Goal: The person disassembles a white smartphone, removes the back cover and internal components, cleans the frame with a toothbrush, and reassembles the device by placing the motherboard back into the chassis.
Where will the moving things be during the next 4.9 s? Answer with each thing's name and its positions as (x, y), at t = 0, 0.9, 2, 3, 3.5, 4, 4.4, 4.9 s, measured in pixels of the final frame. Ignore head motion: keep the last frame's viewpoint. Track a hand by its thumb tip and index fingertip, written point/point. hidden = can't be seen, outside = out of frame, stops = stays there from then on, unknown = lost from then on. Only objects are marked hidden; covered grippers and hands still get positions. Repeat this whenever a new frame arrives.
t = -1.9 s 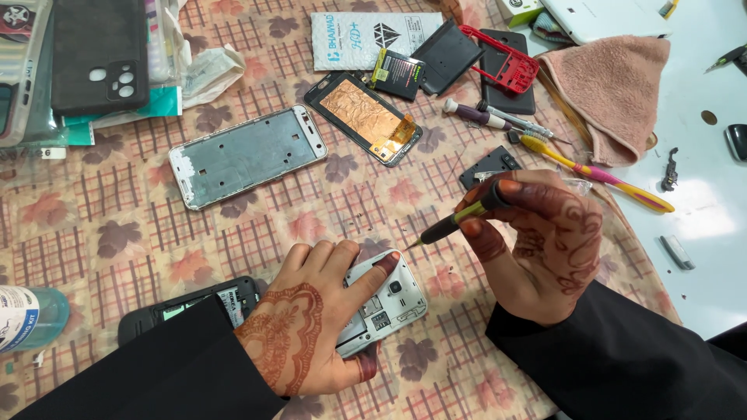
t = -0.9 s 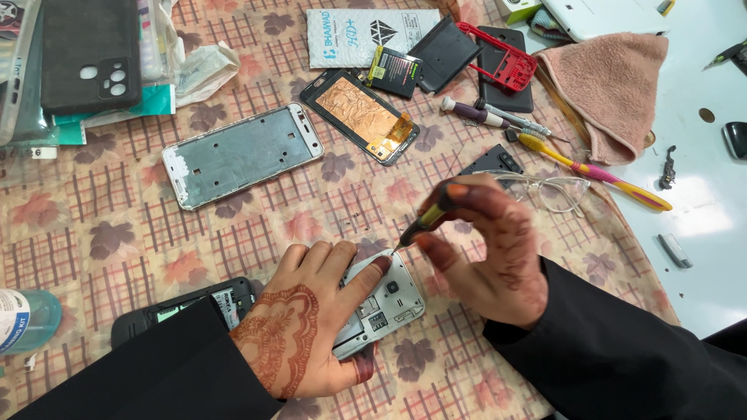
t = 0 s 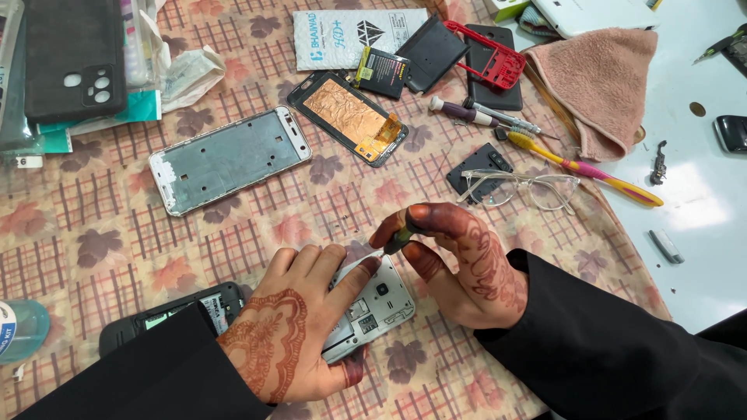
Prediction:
black and green screwdriver: (399, 239) (403, 241) (396, 227) (396, 233) (399, 228) (395, 219) (399, 226) (381, 244)
right hand: (414, 255)/(410, 215) (416, 252)/(419, 222) (396, 250)/(408, 204) (385, 263)/(409, 208) (397, 254)/(419, 209) (403, 239)/(420, 191) (407, 235)/(410, 201) (384, 258)/(382, 230)

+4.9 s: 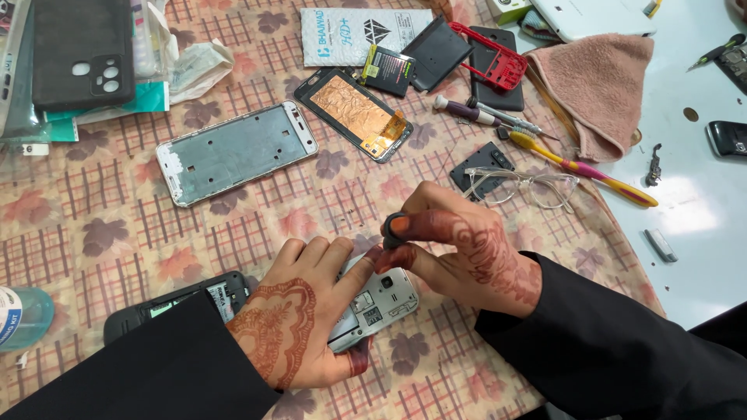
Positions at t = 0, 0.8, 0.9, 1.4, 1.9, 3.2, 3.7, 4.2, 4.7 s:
black and green screwdriver: (392, 237) (395, 233) (391, 231) (383, 242) (380, 272) (426, 202) (431, 248) (426, 261) (418, 273)
left hand: (363, 360)/(366, 260) (361, 366)/(353, 264) (360, 366)/(351, 269) (342, 364)/(346, 281) (364, 335)/(349, 250) (354, 352)/(391, 291) (352, 346)/(381, 279) (360, 344)/(376, 281) (363, 345)/(377, 282)
right hand: (394, 251)/(395, 222) (395, 251)/(376, 197) (395, 242)/(378, 199) (400, 258)/(385, 233) (411, 252)/(384, 272) (431, 221)/(442, 182) (432, 273)/(466, 208) (425, 287)/(436, 239) (420, 290)/(434, 255)

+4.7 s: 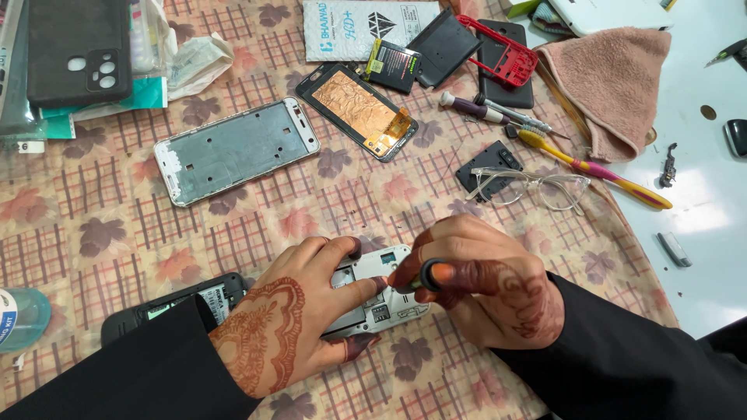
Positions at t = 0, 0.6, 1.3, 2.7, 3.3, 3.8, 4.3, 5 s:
black and green screwdriver: (420, 281) (424, 308) (431, 202) stops
left hand: (363, 349)/(379, 285) (353, 348)/(379, 295) (353, 355)/(388, 309) (363, 335)/(355, 254) (363, 337)/(357, 255) stops
right hand: (422, 295)/(437, 262) (425, 320)/(421, 314) (405, 266)/(386, 263) (449, 264)/(426, 261) (430, 272)/(414, 273) (432, 264)/(410, 265) (429, 269)/(413, 270) (432, 288)/(415, 280)

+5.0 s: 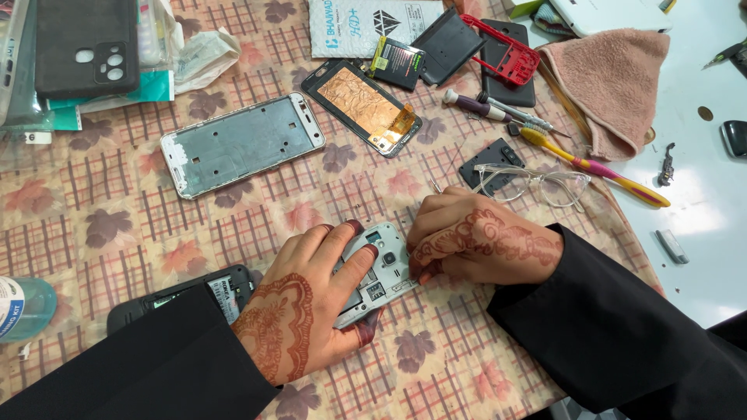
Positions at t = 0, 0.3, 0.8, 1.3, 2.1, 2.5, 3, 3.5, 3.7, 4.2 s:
white smartphone housing: (363, 283) (360, 283) (361, 283) (362, 284) (361, 282) (361, 282) (359, 281) (353, 277) (342, 276) (294, 265)
left hand: (368, 335)/(365, 252) (367, 335)/(364, 252) (367, 334)/(364, 251) (366, 336)/(365, 253) (367, 335)/(364, 252) (366, 335)/(365, 252) (366, 331)/(352, 242) (364, 321)/(343, 232) (359, 318)/(333, 228) (309, 247)/(340, 225)
right hand: (435, 282)/(419, 275) (429, 275)/(410, 264) (442, 261)/(412, 256) (430, 283)/(409, 263) (435, 288)/(410, 272) (442, 289)/(425, 276) (443, 306)/(431, 296) (452, 305)/(433, 297) (460, 306)/(434, 296) (434, 311)/(422, 290)

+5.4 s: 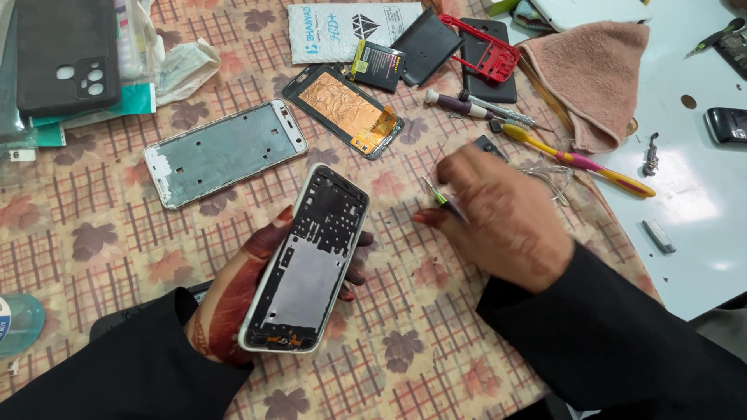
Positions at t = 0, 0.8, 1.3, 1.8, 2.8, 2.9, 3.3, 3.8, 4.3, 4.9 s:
black and green screwdriver: (449, 208) (458, 202) (467, 154) (404, 135) (413, 170) (415, 181) (396, 217) (404, 208) (411, 213) (446, 179)
white smartphone housing: (306, 259) (325, 299) (324, 300) (367, 329) (684, 122) (684, 122) (684, 122) (684, 122) (684, 122) (350, 199)
black phone with exposed battery: (158, 308) (158, 308) (158, 308) (158, 308) (196, 318) (201, 318) (296, 303) (266, 345) (149, 333) (238, 346)
left hand: (288, 215)/(350, 218) (320, 227)/(380, 261) (316, 230)/(371, 258) (335, 283)/(357, 288) (225, 341)/(247, 273) (231, 341)/(251, 273) (290, 341)/(301, 266) (247, 390)/(270, 295) (275, 334)/(292, 283) (296, 260)/(317, 233)
right hand: (419, 220)/(438, 189) (462, 170)/(446, 152) (460, 233)/(413, 169) (469, 314)/(384, 273) (426, 182)/(421, 161) (419, 199)/(420, 176) (414, 276)/(397, 206) (409, 246)/(399, 200) (430, 221)/(399, 204) (423, 197)/(427, 177)

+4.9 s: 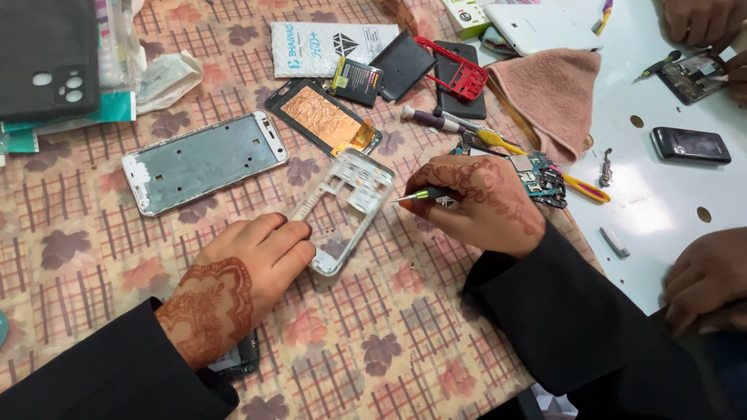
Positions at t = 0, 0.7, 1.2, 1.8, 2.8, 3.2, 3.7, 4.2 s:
black and green screwdriver: (433, 194) (440, 230) (424, 233) (443, 229) (366, 299) (318, 309) (309, 232) (261, 196)
white smartphone housing: (338, 212) (350, 344) (351, 337) stops
left hand: (282, 273)/(304, 246) (279, 401)/(276, 385) (266, 311)/(308, 273) (235, 243)/(298, 217) (348, 352)/(339, 303) (317, 325)/(329, 295) (261, 236)/(269, 220) (224, 195)/(244, 203)
right hand: (409, 210)/(414, 191) (446, 242)/(427, 226) (438, 239)/(412, 224) (451, 225)/(426, 216) (367, 265)/(359, 243) (356, 293)/(350, 259) (374, 264)/(420, 175) (403, 216)/(418, 162)

